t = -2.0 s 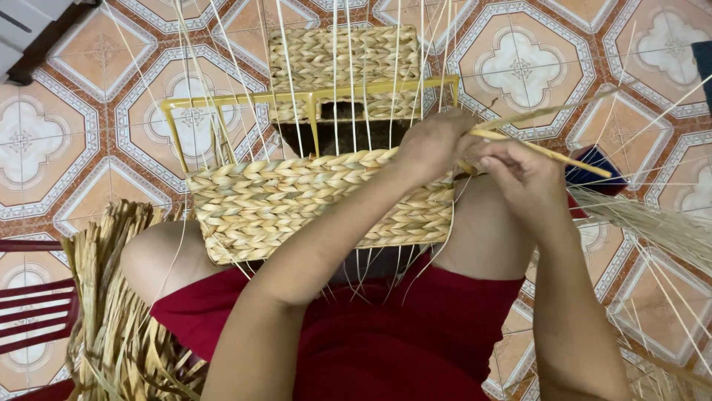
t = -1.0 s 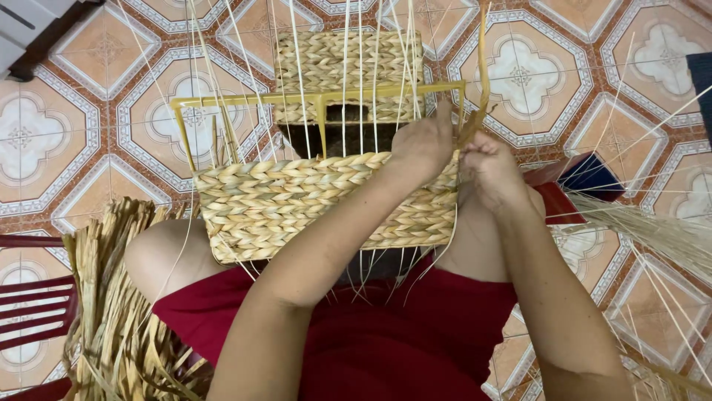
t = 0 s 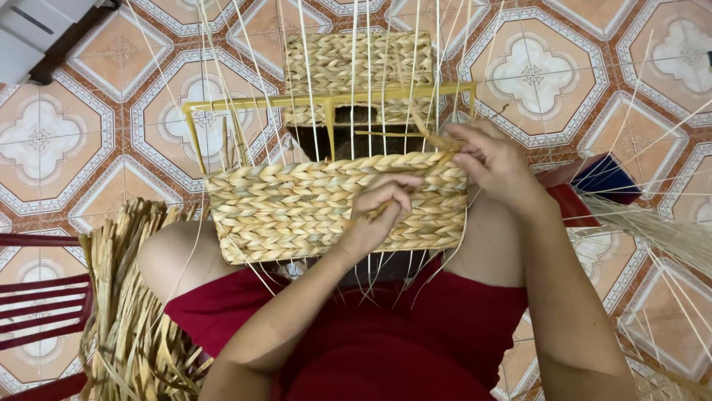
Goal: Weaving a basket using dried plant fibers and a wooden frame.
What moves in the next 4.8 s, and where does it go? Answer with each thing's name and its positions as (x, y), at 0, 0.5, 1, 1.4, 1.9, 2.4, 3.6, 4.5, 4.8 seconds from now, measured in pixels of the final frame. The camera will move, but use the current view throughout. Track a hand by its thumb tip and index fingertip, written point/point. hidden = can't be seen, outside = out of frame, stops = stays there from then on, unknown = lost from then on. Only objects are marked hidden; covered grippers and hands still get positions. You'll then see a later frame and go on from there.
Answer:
short yellow fiber strand: (406, 131) (444, 81) (406, 98) (377, 111) (413, 142) hidden hidden hidden hidden
short brownish fiber strand: (395, 198) (408, 206) (408, 206) (408, 206) (407, 153) (406, 103) (432, 206) stops
left hand: (405, 194)/(411, 207) (437, 153)/(446, 144) (458, 164)/(463, 147) (412, 159)/(409, 143) (407, 147)/(399, 139) (412, 191)/(416, 174) (398, 157)/(391, 149) (158, 291)/(152, 291) (143, 284)/(141, 285)
right hand: (456, 160)/(447, 131) (455, 144)/(455, 134) (455, 141)/(446, 132) (459, 132)/(459, 125) (438, 150)/(438, 135) (449, 140)/(450, 128) (442, 145)/(444, 134) (536, 110)/(528, 111) (525, 117)/(516, 118)

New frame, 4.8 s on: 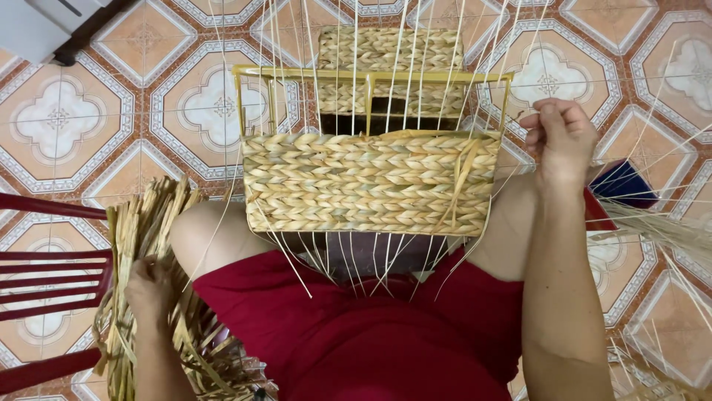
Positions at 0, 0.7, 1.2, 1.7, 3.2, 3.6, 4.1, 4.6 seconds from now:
short brownish fiber strand: (459, 182) (459, 182) (459, 182) (459, 182) hidden (493, 59) hidden hidden
long pale fiber strand: hidden (285, 167) (331, 152) (340, 146) (304, 147) (321, 148) stops
left hand: (161, 262)/(158, 264) (226, 197)/(220, 186) (425, 163)/(427, 134) (466, 135)/(461, 130) (449, 121)/(438, 108) (454, 118)/(456, 114) (417, 129)/(418, 125) (425, 143)/(432, 129)
right hand: (548, 106)/(540, 107) (463, 135)/(456, 124) (447, 147)/(446, 141) (478, 125)/(477, 120) (453, 133)/(450, 127) (470, 125)/(469, 123) (459, 124)/(459, 116) (479, 110)/(473, 109)

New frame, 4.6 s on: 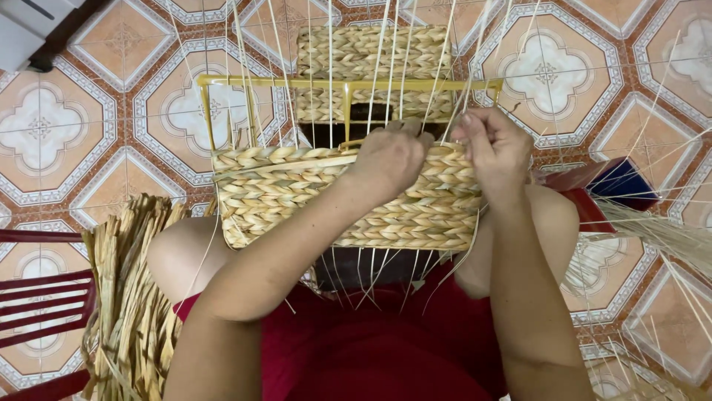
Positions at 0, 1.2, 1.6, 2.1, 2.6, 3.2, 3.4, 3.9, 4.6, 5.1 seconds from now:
long pale fiber strand: (300, 165) (304, 115) (295, 121) (279, 124) (237, 130) (270, 155) (269, 153) (278, 89) (246, 74) (250, 91)
left hand: (409, 155)/(417, 140) (395, 140)/(387, 107) (404, 176)/(386, 151) (412, 157)/(392, 135) (428, 153)/(425, 158) (379, 162)/(378, 147) (368, 162)/(384, 141) (375, 136)/(368, 140) (366, 133)/(355, 88) (370, 170)/(366, 151)
right hand: (464, 120)/(458, 119) (424, 144)/(417, 133) (432, 134)/(434, 122) (411, 141)/(412, 134) (420, 144)/(414, 137) (408, 138)/(411, 130) (429, 122)/(426, 120) (390, 137)/(393, 130) (389, 140)/(384, 131) (392, 135)/(392, 131)

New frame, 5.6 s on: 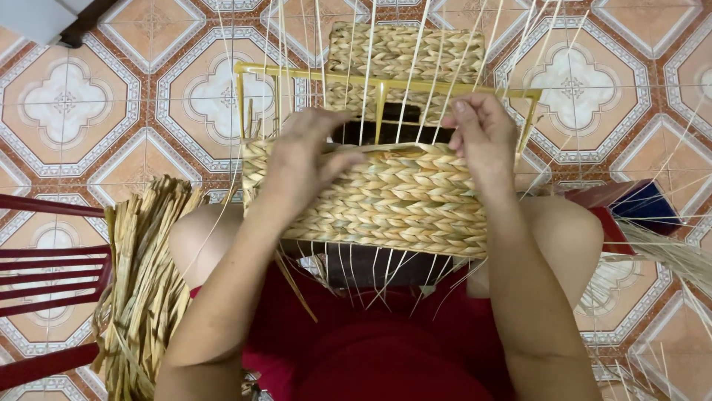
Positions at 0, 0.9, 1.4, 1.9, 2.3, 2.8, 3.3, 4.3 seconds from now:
partly woven basket on yellow frame: (373, 182) (374, 184) (376, 184) (384, 187) (378, 188) (382, 187) (380, 191) (389, 193)
long pale fiber strand: (373, 148) (399, 122) (360, 155) (322, 186) stops
left hand: (363, 153)/(346, 122) (395, 135)/(401, 127) (389, 148)/(386, 137) (272, 144)/(263, 131) (249, 196)/(252, 179) (258, 211)/(259, 195) (259, 214)/(252, 194) (135, 211)/(134, 208)
right hand: (463, 103)/(462, 100) (413, 137)/(413, 136) (404, 147)/(395, 133) (555, 115)/(571, 96) (516, 128)/(517, 110) (518, 129)/(515, 110) (518, 133)/(515, 114) (586, 93)/(576, 93)

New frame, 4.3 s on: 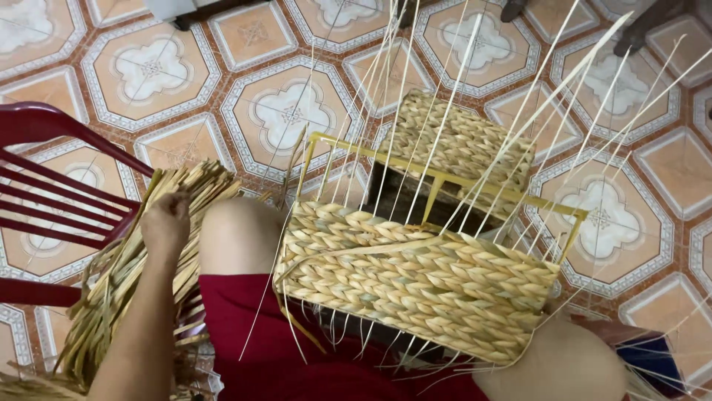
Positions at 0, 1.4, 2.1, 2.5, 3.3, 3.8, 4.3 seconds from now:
partly woven basket on yellow frame: (417, 262) (434, 267) (441, 269) stops
long wide golden fiber strand: hidden (267, 180) (342, 214) (345, 217) stops
left hand: (183, 199)/(183, 194) (371, 190)/(371, 170) (464, 252)/(463, 240) (461, 233)/(451, 229) (460, 238)/(454, 222) (460, 235)/(453, 229) (434, 249)/(451, 229)
right hand: (639, 245)/(629, 240) (683, 316)/(672, 313) (494, 245)/(491, 229) (483, 237)/(487, 233) (485, 252)/(485, 247) (477, 266)/(481, 260) (475, 223)/(480, 225)

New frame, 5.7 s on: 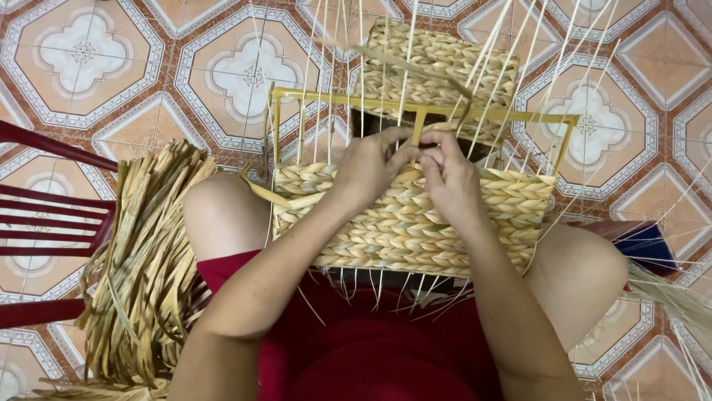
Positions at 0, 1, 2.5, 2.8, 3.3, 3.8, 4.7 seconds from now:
long pale fiber strand: (428, 72) (261, 168) hidden hidden hidden hidden hidden
long wide golden fiber strand: (303, 202) (303, 202) (327, 93) (288, 58) (357, 148) (291, 153) (297, 152)
left hand: (415, 149)/(410, 137) (215, 133)/(242, 146) (398, 96)/(401, 126) (284, 53)/(314, 89) (353, 150)/(350, 119) (363, 174)/(356, 162) (392, 102)/(395, 121)
right hand: (425, 155)/(428, 138) (496, 142)/(492, 134) (420, 148)/(415, 145) (413, 150)/(412, 146) (408, 162)/(401, 154) (428, 142)/(427, 130) (405, 148)/(405, 145)

